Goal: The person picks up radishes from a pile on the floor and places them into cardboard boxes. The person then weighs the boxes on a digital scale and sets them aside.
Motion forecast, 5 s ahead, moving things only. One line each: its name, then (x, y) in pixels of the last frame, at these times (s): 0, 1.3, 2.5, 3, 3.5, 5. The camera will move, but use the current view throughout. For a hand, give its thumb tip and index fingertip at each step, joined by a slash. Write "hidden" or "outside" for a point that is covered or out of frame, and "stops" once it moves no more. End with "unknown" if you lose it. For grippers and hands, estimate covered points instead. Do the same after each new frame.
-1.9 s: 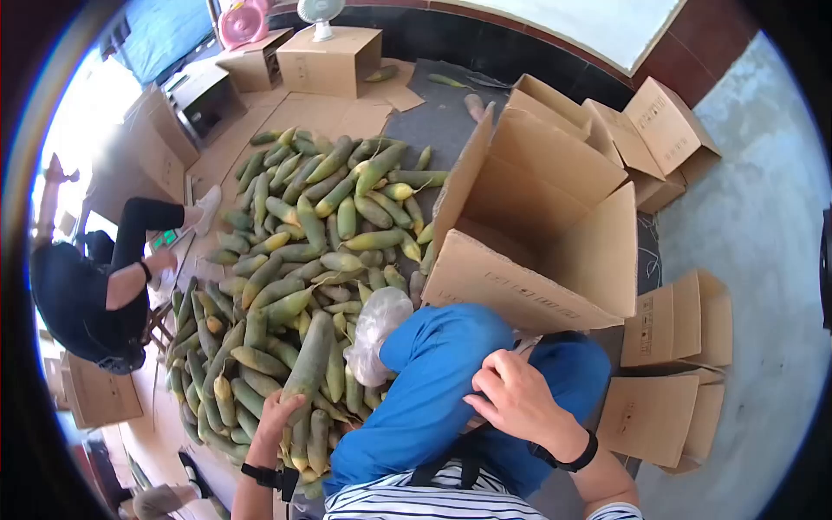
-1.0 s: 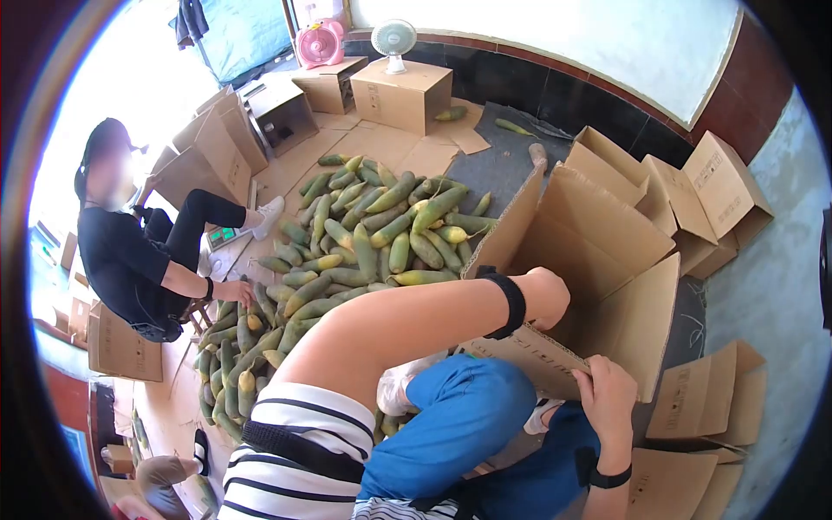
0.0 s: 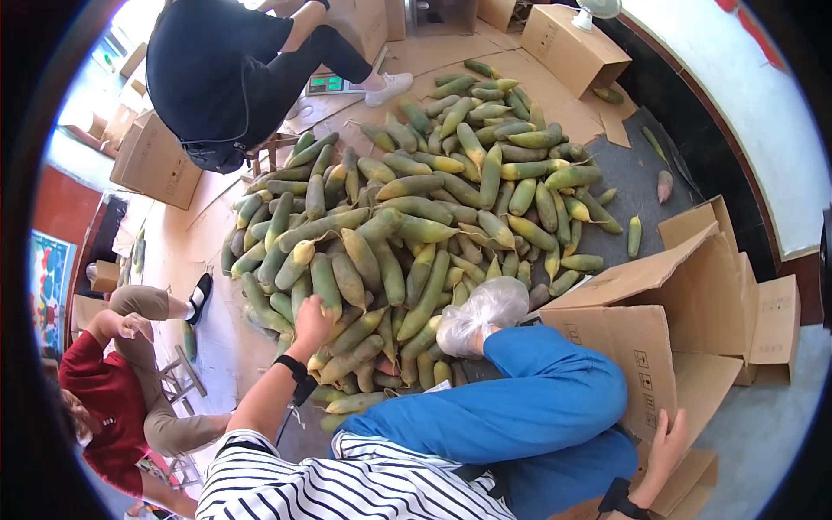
plump olive green radish: (361, 257) (610, 277) hidden hidden hidden hidden
green and yellow radish with long root: (294, 264) (294, 264) (308, 257) (329, 271) (741, 370) hidden
large open cardboard box: (643, 331) (676, 337) (637, 327) (696, 346) (719, 367) (683, 323)
left hand: (331, 312)/(322, 302) (594, 313)/(586, 242) (295, 274)/(288, 259) (328, 289)/(321, 284) (692, 358)/(725, 324) (392, 273)/(410, 247)

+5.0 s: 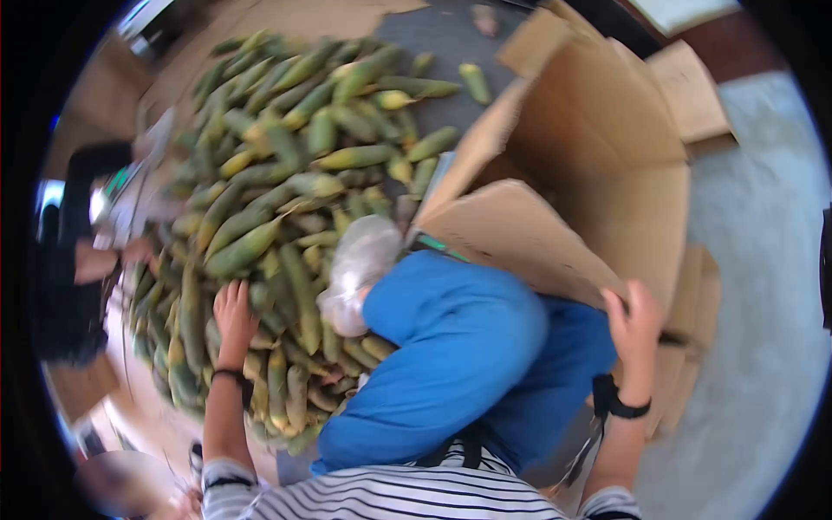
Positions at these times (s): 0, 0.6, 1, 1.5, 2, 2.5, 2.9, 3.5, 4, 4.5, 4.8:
large open cardboard box: (566, 188) (666, 219) (601, 298) (463, 314) (429, 309) (447, 299) outside outside outside outside outside
left hand: (251, 315)/(243, 282) (570, 248)/(508, 87) (592, 235)/(610, 203) (260, 350)/(236, 349) (253, 352)/(235, 363) (253, 352)/(235, 362) (254, 352)/(234, 360) (253, 352)/(233, 359) (253, 352)/(234, 360) (252, 351)/(239, 359) (250, 355)/(252, 349)
right hand: (607, 291)/(620, 292) (607, 297)/(619, 299) (608, 293)/(621, 295) (611, 287)/(623, 288) (613, 285)/(626, 282) (614, 286)/(625, 283) (627, 313)/(650, 258) (212, 446)/(139, 388) (214, 439)/(142, 392) (631, 264)/(647, 223) (621, 287)/(620, 262)

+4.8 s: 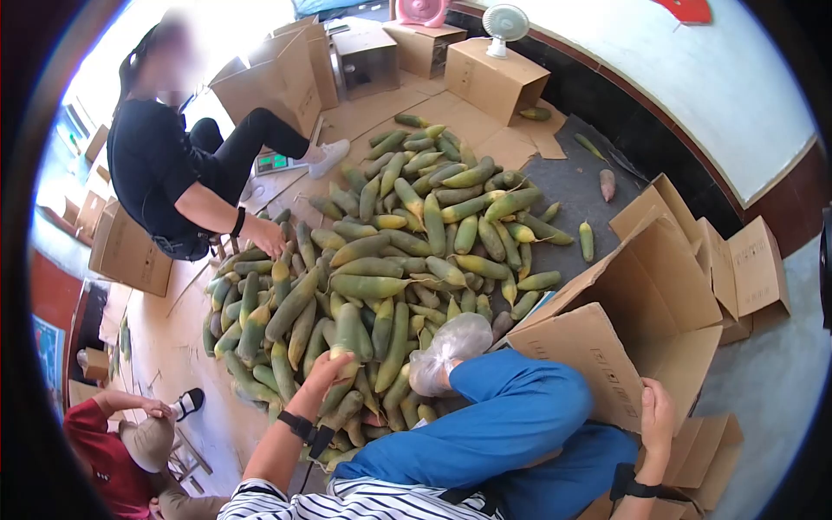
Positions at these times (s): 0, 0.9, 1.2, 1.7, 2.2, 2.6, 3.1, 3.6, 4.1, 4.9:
long grey-green radish: (294, 303) (294, 303) (294, 303) (289, 296) (312, 309) (460, 294) hidden hidden hidden hidden
large open cardboard box: (624, 325) (604, 335) (568, 326) (567, 317) (638, 308) (662, 327) (653, 322) (616, 334) (605, 337) (607, 332)
left hand: (351, 353)/(350, 352) (404, 360)/(403, 347) (291, 364)/(281, 353) (281, 332)/(266, 319) (303, 324)/(297, 329) (394, 350)/(395, 330) (566, 325)/(572, 300) (271, 257)/(240, 230) (308, 301)/(278, 281) (268, 306)/(247, 284)
right hand: (643, 390)/(647, 380) (632, 400)/(644, 401) (632, 396)/(645, 399) (631, 399)/(644, 395) (629, 397)/(641, 399) (631, 398)/(643, 404) (627, 402)/(642, 406) (630, 398)/(647, 399) (633, 393)/(642, 386) (642, 383)/(659, 356)

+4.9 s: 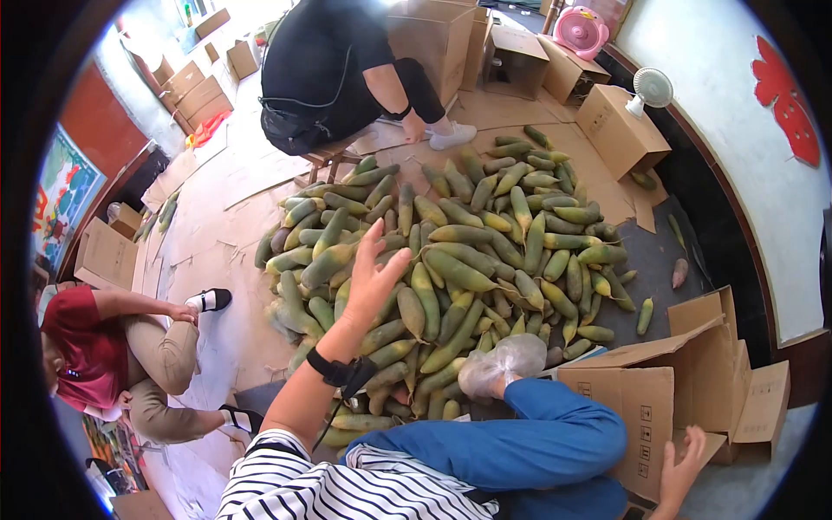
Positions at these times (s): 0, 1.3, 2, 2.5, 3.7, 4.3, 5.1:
short brownish green radish: (411, 312) (411, 310) (453, 313) (688, 399) hidden hidden hidden
light green radish: (343, 299) (343, 299) (343, 299) (343, 299) (343, 299) (343, 299) (373, 335)
large open cardboard box: (650, 403) (650, 403) (651, 397) (669, 403) (656, 401) (648, 404) (648, 404)
left hand: (405, 255)/(380, 223) (413, 314)/(396, 308) (457, 331)/(449, 324) (669, 405)/(691, 357) (411, 380)/(407, 363) (364, 357)/(354, 347) (370, 340)/(370, 347)
right hand: (670, 448)/(689, 431) (671, 380)/(677, 358) (655, 447)/(663, 443) (654, 450)/(662, 453) (662, 449)/(676, 440) (578, 459)/(588, 435) (577, 457)/(589, 434)

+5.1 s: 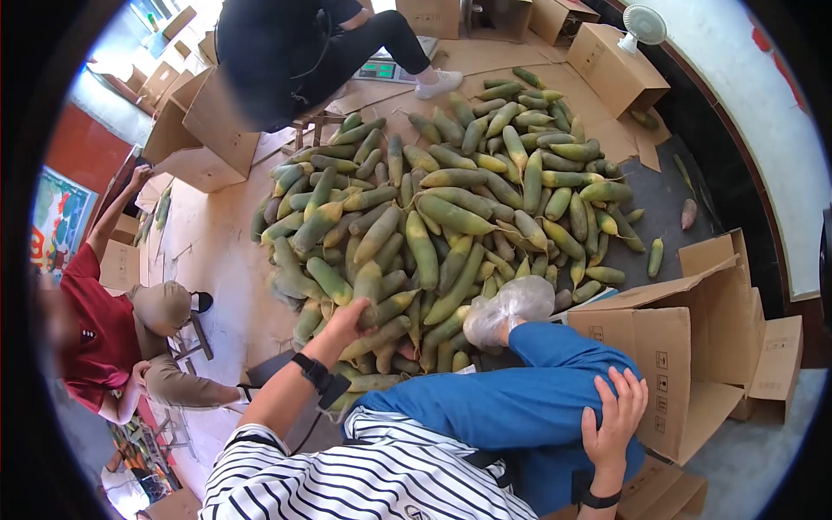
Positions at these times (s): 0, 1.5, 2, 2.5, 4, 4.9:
dark green radish with yellowish end: (421, 250) (421, 250) (421, 250) (421, 250) (420, 243) (692, 299)
left hand: (364, 294)/(366, 302) (519, 348)/(521, 334) (515, 347)/(515, 333) (500, 343)/(501, 330) (436, 276)/(412, 274) (649, 328)/(662, 297)
right hand: (588, 409)/(600, 382) (601, 419)/(617, 393) (602, 415)/(616, 391) (525, 445)/(531, 419) (590, 391)/(604, 368) (593, 394)/(609, 372)

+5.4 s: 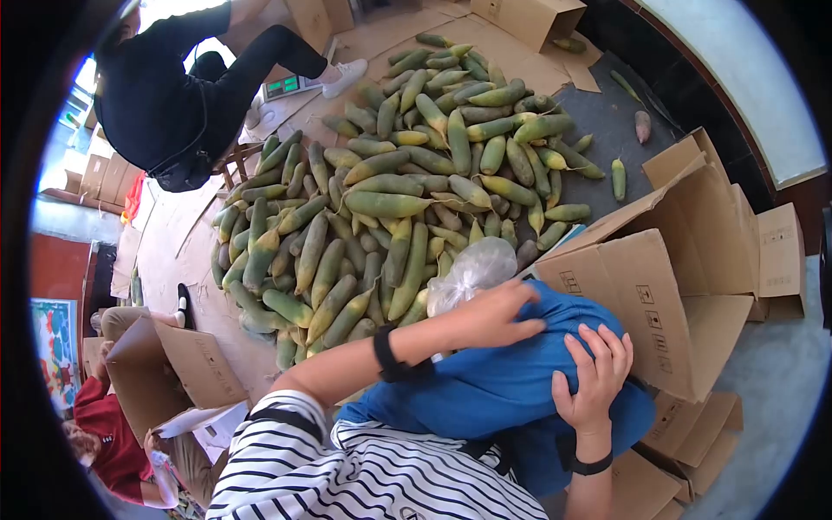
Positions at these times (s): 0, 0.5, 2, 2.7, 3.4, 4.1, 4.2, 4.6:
left hand: (539, 331)/(537, 299) (518, 417)/(530, 341) (525, 415)/(539, 340) (526, 419)/(540, 341) (526, 419)/(540, 343) (523, 415)/(539, 343) (520, 409)/(538, 340) (346, 283)/(338, 273)

